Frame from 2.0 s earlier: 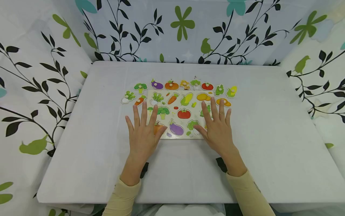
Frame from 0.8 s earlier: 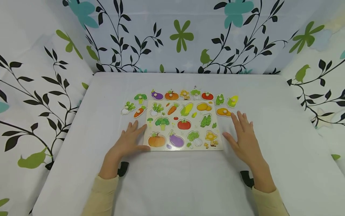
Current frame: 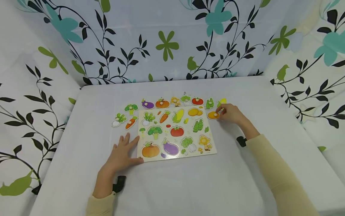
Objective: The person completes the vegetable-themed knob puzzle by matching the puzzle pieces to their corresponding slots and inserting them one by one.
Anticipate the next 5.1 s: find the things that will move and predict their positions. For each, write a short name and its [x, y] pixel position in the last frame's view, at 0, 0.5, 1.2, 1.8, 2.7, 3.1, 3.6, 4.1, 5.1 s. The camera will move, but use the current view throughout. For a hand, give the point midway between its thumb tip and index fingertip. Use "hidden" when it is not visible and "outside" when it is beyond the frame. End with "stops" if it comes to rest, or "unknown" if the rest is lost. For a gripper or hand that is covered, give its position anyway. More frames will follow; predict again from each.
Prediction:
orange-brown potato puzzle piece: [214, 115] [213, 115] [203, 110] [194, 111] stops
yellow corn puzzle piece: [223, 102] [223, 102] [223, 102] [223, 102] [223, 102] [223, 102] [222, 104] [221, 105] [193, 110]
right hand: [214, 115] [211, 116] [203, 110] [192, 111] [198, 106] [216, 99] [218, 103] [219, 104] [191, 109]

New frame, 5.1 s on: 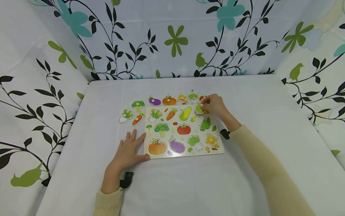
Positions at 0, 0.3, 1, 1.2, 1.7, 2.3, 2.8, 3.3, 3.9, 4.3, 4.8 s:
yellow corn puzzle piece: [201, 108] [188, 113] stops
green pea pod puzzle piece: [218, 102] [218, 102] [218, 102] [218, 102] [218, 102] [218, 102] [217, 103] [217, 103] [215, 110] [206, 120] [204, 124]
right hand: [199, 106] [186, 111] [182, 115] [181, 114] [198, 101] [215, 102] [214, 103] [215, 103] [213, 109] [205, 119] [203, 124]

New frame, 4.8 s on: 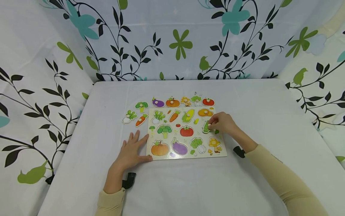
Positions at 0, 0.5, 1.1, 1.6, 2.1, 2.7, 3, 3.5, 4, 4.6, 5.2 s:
red tomato puzzle piece: [208, 102] [208, 102] [208, 102] [208, 102] [208, 102] [208, 101] [206, 104] [191, 121] [186, 131] stops
right hand: [206, 126] [205, 127] [211, 107] [207, 101] [205, 101] [206, 100] [203, 103] [189, 120] [183, 131] [182, 131] [190, 106]

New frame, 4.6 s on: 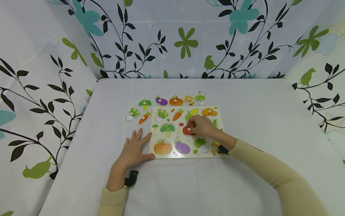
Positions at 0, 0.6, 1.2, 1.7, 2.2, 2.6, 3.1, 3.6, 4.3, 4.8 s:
green and white cabbage puzzle piece: [200, 100] [200, 100] [200, 100] [200, 100] [201, 99] [200, 115] [200, 140] [201, 145] stops
right hand: [185, 130] [194, 105] [198, 100] [198, 101] [200, 100] [199, 116] [200, 140] [200, 146] [199, 147] [191, 105]

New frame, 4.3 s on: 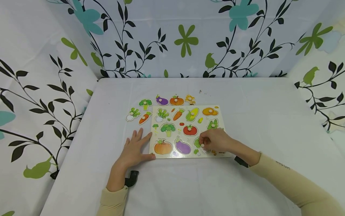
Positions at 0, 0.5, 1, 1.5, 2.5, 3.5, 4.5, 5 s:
yellow mushroom puzzle piece: [190, 100] [190, 100] [190, 100] [189, 98] [205, 111] [217, 141] [217, 139] [215, 139]
right hand: [200, 147] [191, 104] [186, 99] [186, 99] [202, 112] [214, 142] [214, 142] [204, 113]

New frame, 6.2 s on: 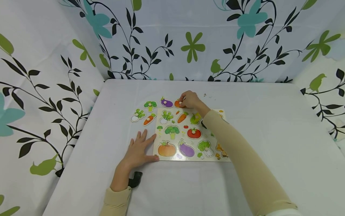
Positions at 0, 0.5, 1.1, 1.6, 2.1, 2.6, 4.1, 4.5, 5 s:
orange pumpkin puzzle piece: [181, 103] [182, 101] [172, 133] [167, 148] stops
right hand: [177, 104] [178, 102] [169, 133] [164, 147] [162, 150] [167, 149] [225, 139] stops

